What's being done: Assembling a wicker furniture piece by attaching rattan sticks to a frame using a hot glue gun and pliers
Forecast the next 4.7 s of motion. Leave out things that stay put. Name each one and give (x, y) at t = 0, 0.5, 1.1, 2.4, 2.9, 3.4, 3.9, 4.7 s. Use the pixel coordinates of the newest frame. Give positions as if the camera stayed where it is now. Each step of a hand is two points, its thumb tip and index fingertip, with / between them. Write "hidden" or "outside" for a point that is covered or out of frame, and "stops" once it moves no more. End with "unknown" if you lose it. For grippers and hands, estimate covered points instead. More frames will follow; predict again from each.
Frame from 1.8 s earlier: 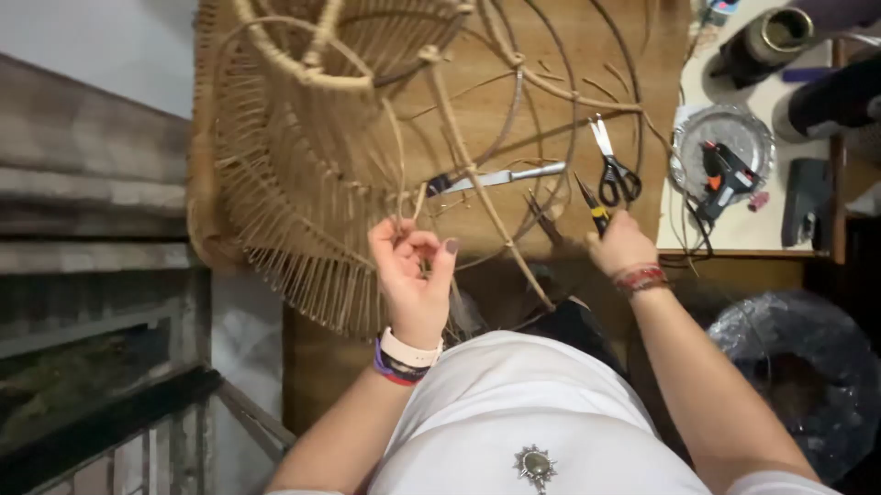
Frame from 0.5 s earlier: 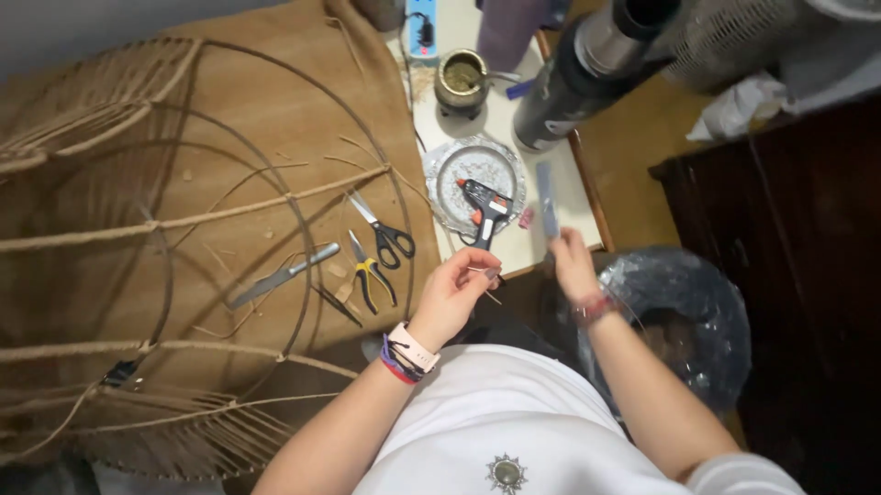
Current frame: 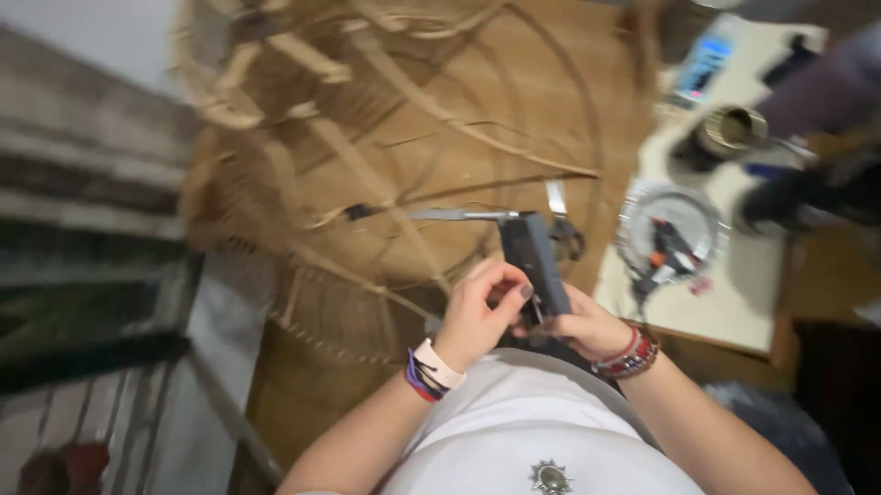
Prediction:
dark gray stapler: (534, 268) (424, 277) (382, 275) (383, 259) (461, 261) (517, 253) (473, 190) (473, 190)
yellow-handled pliers: (524, 249) (524, 249) (524, 249) (524, 249) (524, 249) (524, 249) (524, 249) (506, 263)
long tan rattan strand: (534, 302) (288, 252) (303, 260) (294, 248) (307, 246) (338, 247) (344, 245) (321, 248)
left hand: (525, 286)/(527, 283) (278, 250)/(289, 235) (304, 260)/(306, 260) (293, 249)/(301, 255) (310, 253)/(316, 239) (341, 252)/(348, 249) (347, 254)/(349, 249) (322, 258)/(322, 259)
right hand: (533, 332)/(523, 305) (428, 321)/(425, 289) (403, 296)/(409, 266) (388, 282)/(391, 241) (450, 288)/(455, 272) (503, 281)/(537, 264) (480, 228)/(489, 201) (520, 293)/(503, 271)

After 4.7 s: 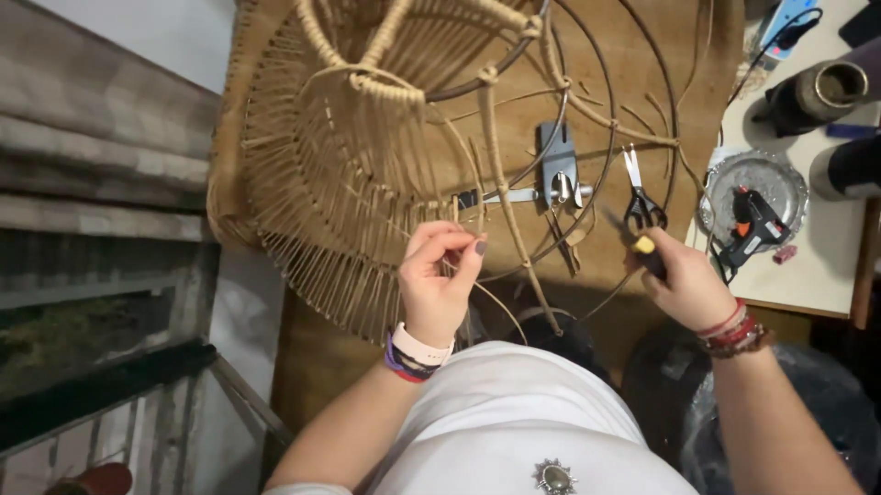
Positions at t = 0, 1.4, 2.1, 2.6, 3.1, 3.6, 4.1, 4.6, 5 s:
yellow-handled pliers: (640, 243) (568, 236) (641, 206) (713, 210) stops
black hot glue gun: (757, 224) (757, 224) (757, 224) (757, 224) (757, 224) (759, 211) (796, 206) outside outside
small tan paper strip: hidden hidden hidden hidden (613, 201) hidden hidden hidden (807, 230)
long tan rattan strand: (479, 231) (462, 247) (439, 219) stops
left hand: (479, 243)/(476, 245) (472, 249)/(450, 250) (619, 293)/(618, 289) (612, 246)/(618, 236) (580, 233)/(584, 225) (729, 221)/(723, 210) (750, 218)/(748, 210) (767, 229)/(763, 226) (815, 223)/(811, 243)
right hand: (654, 276)/(633, 251) (595, 261)/(588, 222) (595, 236)/(585, 219) (674, 238)/(648, 224) (697, 231)/(692, 223) (736, 234)/(758, 233) (798, 231)/(798, 223) outside outside

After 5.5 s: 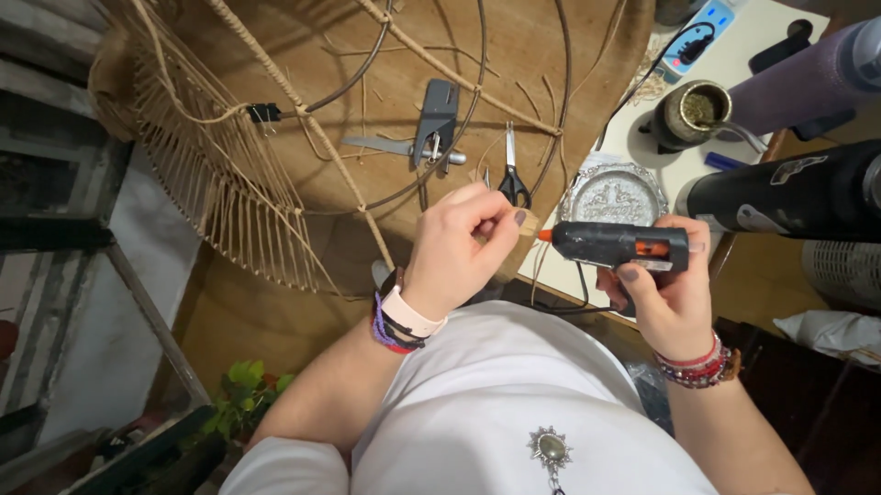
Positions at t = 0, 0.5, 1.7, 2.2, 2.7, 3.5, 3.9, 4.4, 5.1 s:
black hot glue gun: (619, 247) (613, 247) (613, 235) (618, 204) (610, 213) (570, 214) stops
small tan paper strip: (527, 223) (525, 225) (529, 226) (542, 214) (508, 202) (109, 127) (212, 97) (211, 100) (228, 102)
long tan rattan strand: (190, 117) (190, 117) (190, 117) (190, 117) (190, 117) (225, 99) (256, 107) (260, 109) (232, 101)
left hand: (519, 211)/(504, 235) (515, 213)/(498, 238) (521, 213)/(501, 236) (535, 205)/(519, 225) (499, 196)/(502, 205) (85, 118)/(99, 149) (178, 91)/(188, 107) (179, 88)/(184, 117) (157, 82)/(174, 99)
right hand: (626, 263)/(649, 235) (626, 261)/(646, 238) (623, 247)/(645, 229) (624, 213)/(635, 207) (603, 241)/(606, 225) (207, 137)/(198, 98) (240, 128)/(234, 138) stops

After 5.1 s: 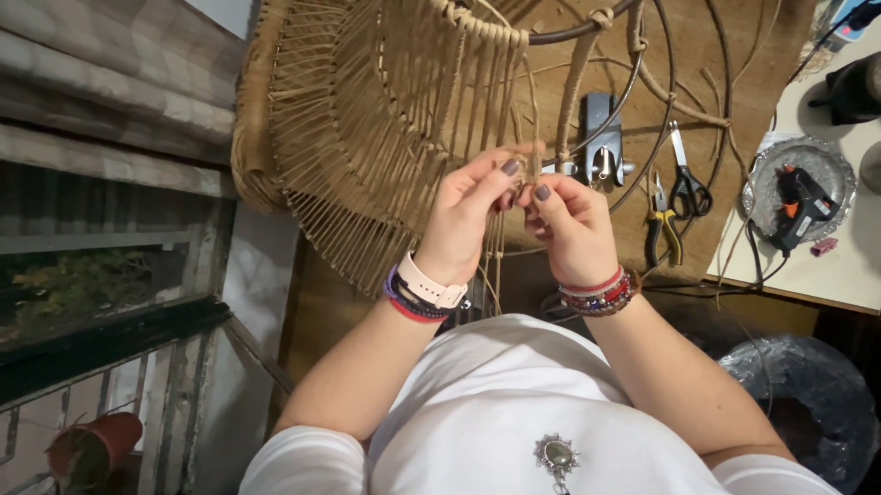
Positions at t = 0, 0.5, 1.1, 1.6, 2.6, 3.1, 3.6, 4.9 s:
small tan paper strip: (527, 164) (528, 166) (508, 175) (531, 217) (527, 218) (547, 267) (581, 268) (598, 230)
long tan rattan strand: (535, 162) (534, 163) (531, 163) (557, 196) (535, 206) (553, 270) (586, 280) (595, 229)
left hand: (517, 161)/(529, 174) (526, 160)/(541, 152) (541, 174)/(535, 158) (543, 230)/(550, 200) (513, 204)/(538, 191) (533, 247)/(521, 235) (569, 262)/(562, 256) (603, 251)/(580, 234)
right hand: (538, 184)/(522, 199) (535, 182)/(521, 198) (531, 186)/(520, 205) (578, 175)/(546, 151) (539, 232)/(532, 240) (565, 305)/(559, 303) (609, 321)/(590, 309) (684, 204)/(700, 197)

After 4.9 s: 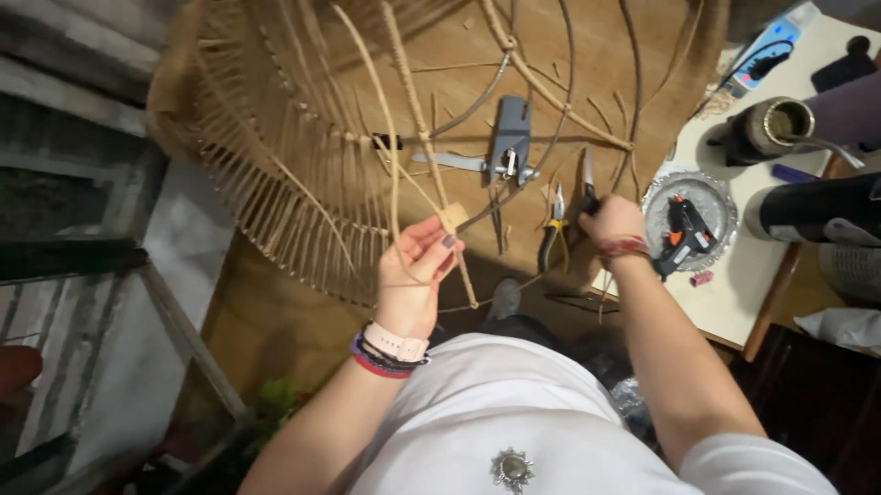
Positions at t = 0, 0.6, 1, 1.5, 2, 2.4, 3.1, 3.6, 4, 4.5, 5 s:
black hot glue gun: (687, 232) (687, 232) (687, 232) (687, 232) (688, 224) (703, 224) (662, 208) (570, 224) (509, 224) (502, 225) (497, 217)
black-handled scissors: (589, 194) (486, 258) (473, 256) (541, 214) (550, 181) stops
small tan paper strip: (453, 217) (458, 216) (456, 219) (450, 223) (453, 216) (455, 211) (453, 220) (443, 227) (440, 230) stops
left hand: (452, 237)/(439, 220) (455, 237)/(445, 216) (453, 239)/(444, 219) (455, 239)/(446, 219) (458, 232)/(445, 216) (461, 227)/(449, 211) (454, 237)/(446, 220) (445, 247)/(441, 227) (436, 249)/(436, 229) stops
right hand: (583, 220)/(600, 216) (480, 300)/(478, 277) (470, 297)/(470, 269) (530, 244)/(555, 219) (638, 238)/(668, 233) (677, 250)/(698, 253) (646, 245)/(692, 213) (578, 252)/(596, 220) (526, 234)/(545, 224) (522, 236)/(539, 220) (514, 230)/(532, 214)

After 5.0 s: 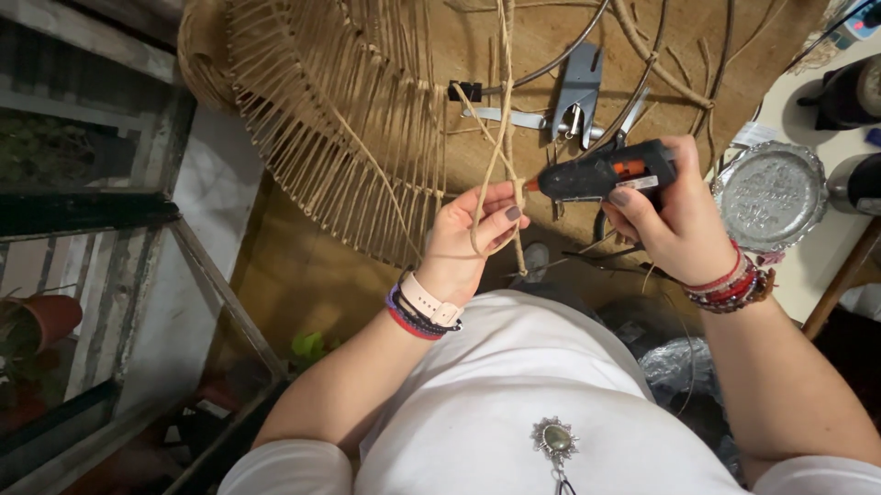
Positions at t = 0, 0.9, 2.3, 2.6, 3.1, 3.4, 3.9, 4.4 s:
black hot glue gun: (608, 175) (615, 169) (613, 173) (639, 163) (757, 219) (746, 210) (754, 218) (754, 218)
long tan rattan strand: (512, 177) (512, 179) (515, 177) (515, 175) (511, 167) (508, 166) (529, 171) (524, 216)
left hand: (517, 212)/(515, 189) (517, 212)/(516, 190) (521, 206)/(514, 185) (522, 206)/(515, 185) (522, 201)/(514, 177) (520, 198)/(513, 174) (534, 203)/(529, 181) (514, 195)/(526, 187)
right hand: (620, 190)/(644, 171) (624, 185)/(648, 163) (608, 192)/(637, 157) (628, 185)/(659, 152) (751, 223)/(739, 218) (719, 213)/(714, 221) (524, 248)/(525, 235) (537, 251)/(538, 256)

